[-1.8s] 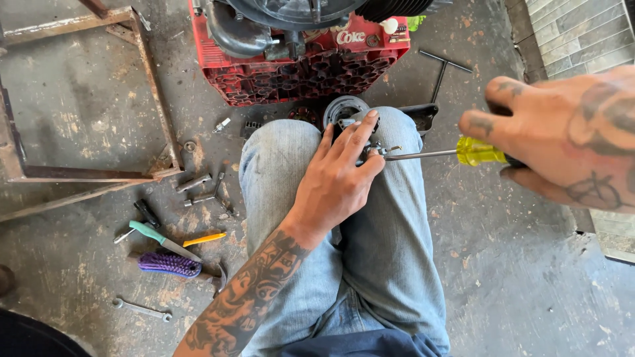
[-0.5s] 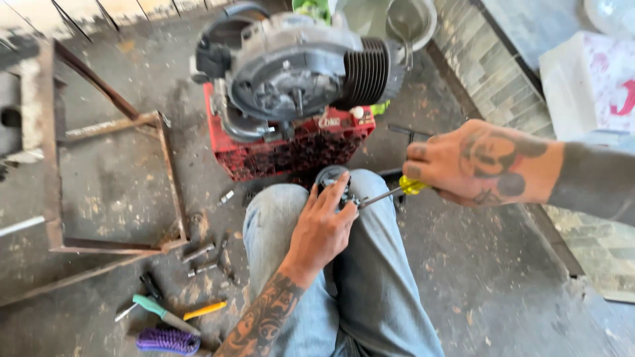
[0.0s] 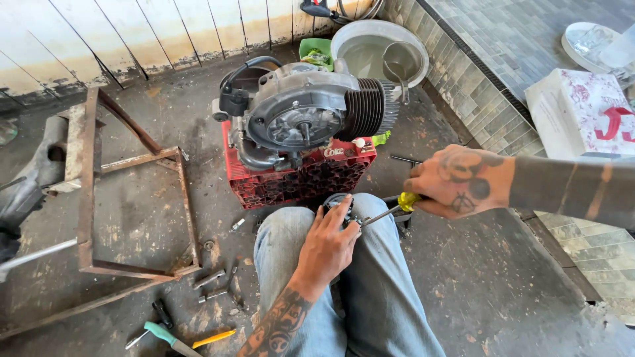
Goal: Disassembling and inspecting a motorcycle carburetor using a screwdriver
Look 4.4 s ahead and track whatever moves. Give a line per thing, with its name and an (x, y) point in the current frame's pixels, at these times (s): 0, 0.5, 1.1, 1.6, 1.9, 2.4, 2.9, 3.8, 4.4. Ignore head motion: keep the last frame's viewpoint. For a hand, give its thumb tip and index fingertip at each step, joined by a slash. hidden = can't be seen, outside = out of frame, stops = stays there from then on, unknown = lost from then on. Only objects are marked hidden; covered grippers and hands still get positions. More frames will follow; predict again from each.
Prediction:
right hand: (416, 202)/(428, 197) (433, 192)/(408, 181) (423, 203)/(424, 191) (422, 201)/(412, 185) (421, 200)/(414, 188) (432, 192)/(410, 183) (419, 206)/(425, 202) (414, 201)/(424, 198) (444, 207)/(420, 182)

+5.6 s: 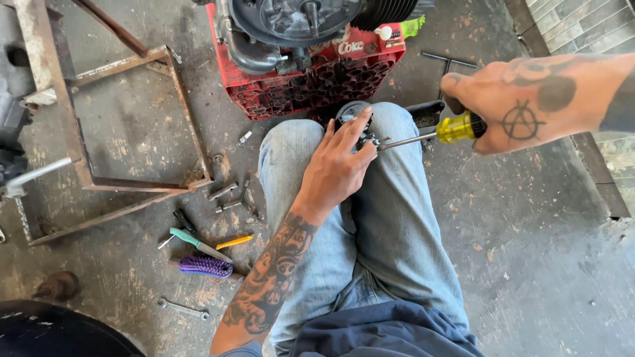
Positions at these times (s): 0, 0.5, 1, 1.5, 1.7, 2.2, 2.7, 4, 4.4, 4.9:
yellow and black screwdriver: (450, 130) (436, 118) (448, 129) (444, 132) (442, 122) (455, 132) (458, 139) (457, 143) stops
right hand: (482, 145)/(474, 118) (476, 121)/(454, 108) (466, 133)/(467, 117) (488, 131)/(462, 108) (471, 104)/(471, 104) (472, 138)/(482, 123) (452, 144)/(495, 159) (470, 137)/(474, 125) (472, 145)/(468, 127) (466, 147)/(478, 138)

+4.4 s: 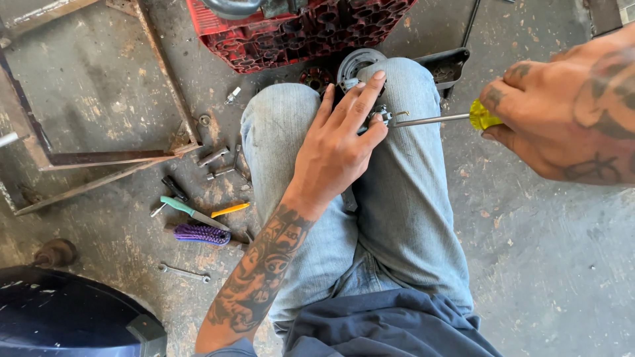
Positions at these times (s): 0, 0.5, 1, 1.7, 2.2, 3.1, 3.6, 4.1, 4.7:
yellow and black screwdriver: (481, 115) (480, 119) (478, 120) (489, 118) (562, 99) outside (406, 48) (450, 29) (458, 52)
silver metal carburetor: (365, 107) (363, 106) (363, 109) (366, 109) (362, 113) (377, 109) (368, 64) (401, 24) (347, 44)
left hand: (378, 120)/(370, 128) (377, 119)/(369, 126) (377, 120)/(369, 127) (379, 128)/(369, 128) (370, 135)/(362, 103) (356, 127)/outside (352, 50)/outside (407, 82)/outside (357, 85)/(313, 6)
right hand: (502, 116)/(500, 92) (495, 120)/(512, 107) (479, 122)/(514, 125) (490, 125)/(521, 145) (582, 109)/(564, 113) (492, 33)/(457, 1) (403, 64)/(388, 60) (431, 43)/(423, 53) (424, 83)/(431, 61)

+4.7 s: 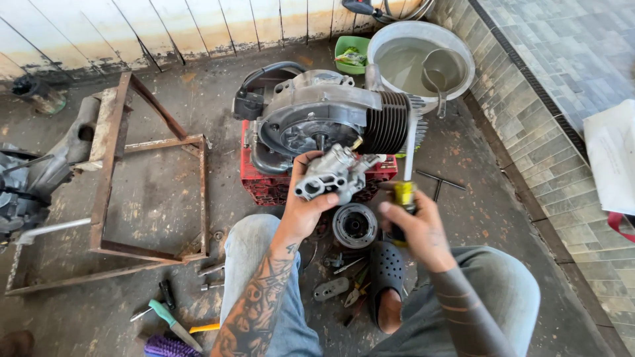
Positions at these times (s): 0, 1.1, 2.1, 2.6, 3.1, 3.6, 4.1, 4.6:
yellow and black screwdriver: (405, 190) (410, 207) (403, 210) (404, 209) (400, 218) (396, 220) (395, 224) (395, 230)
silver metal carburetor: (334, 175) (290, 180) (297, 180) (298, 179) (302, 180) (302, 181) (304, 181) (308, 182)
left hand: (337, 197)/(319, 153) (276, 177)/(287, 146) (293, 180)/(298, 147) (295, 179)/(299, 147) (300, 179)/(304, 149) (299, 175)/(306, 150) (303, 175)/(307, 151) (309, 177)/(311, 153)
right hand: (384, 205)/(389, 193) (417, 226)/(417, 195) (413, 219)/(414, 200) (414, 219)/(415, 200) (407, 230)/(405, 202) (405, 231)/(404, 209) (402, 236)/(402, 212) (401, 243)/(397, 222)

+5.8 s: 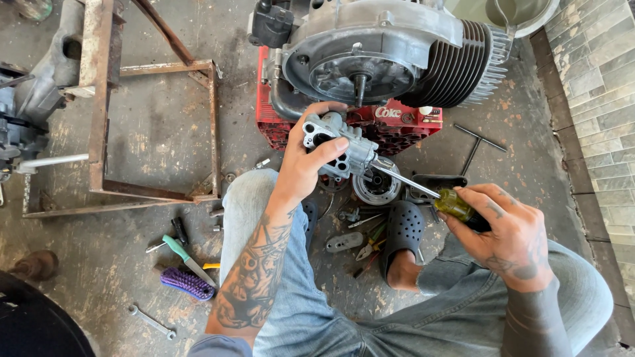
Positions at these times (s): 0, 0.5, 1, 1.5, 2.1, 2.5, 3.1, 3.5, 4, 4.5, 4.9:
yellow and black screwdriver: (444, 200) (434, 209) (431, 215) (437, 201) (443, 197) (427, 214) (427, 208) (444, 188) (451, 185) (443, 181) (451, 180)
silver metal carburetor: (338, 146) (333, 146) (336, 151) (332, 147) (333, 149) (335, 148) (328, 146) (324, 142) (329, 145) (320, 143) (325, 142)
left hand: (344, 145)/(344, 109) (339, 145)/(342, 109) (340, 151)/(342, 114) (335, 142)/(338, 108) (333, 144)/(340, 109) (338, 148)/(339, 112) (326, 139)/(335, 107) (321, 135)/(330, 103) (324, 133)/(335, 108) (314, 129)/(327, 106) (321, 133)/(331, 105)
right hand: (452, 215)/(462, 191) (432, 232)/(445, 200) (433, 235)/(432, 214) (438, 216)/(444, 187) (449, 207)/(455, 183) (433, 240)/(431, 212) (442, 226)/(435, 199) (478, 221)/(482, 183) (512, 202)/(506, 172) (495, 212)/(500, 171) (510, 204)/(526, 164)

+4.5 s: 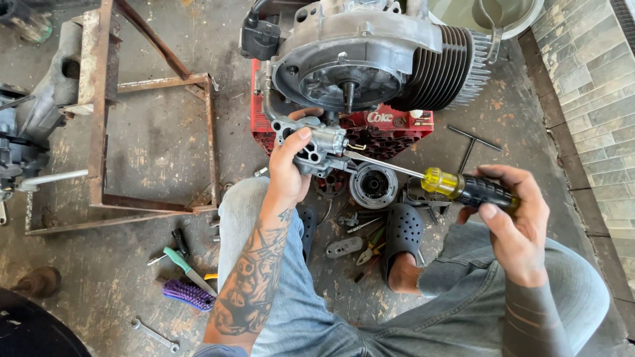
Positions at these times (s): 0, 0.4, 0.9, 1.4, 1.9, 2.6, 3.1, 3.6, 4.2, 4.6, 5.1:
right hand: (486, 209)/(489, 169) (500, 201)/(513, 160) (509, 193)/(511, 155) (506, 195)/(509, 153) (518, 182)/(504, 162) (518, 187)/(500, 158) (506, 190)/(497, 159) (492, 201)/(498, 163) (499, 195)/(488, 184) (484, 203)/(487, 178) (476, 215)/(468, 182)

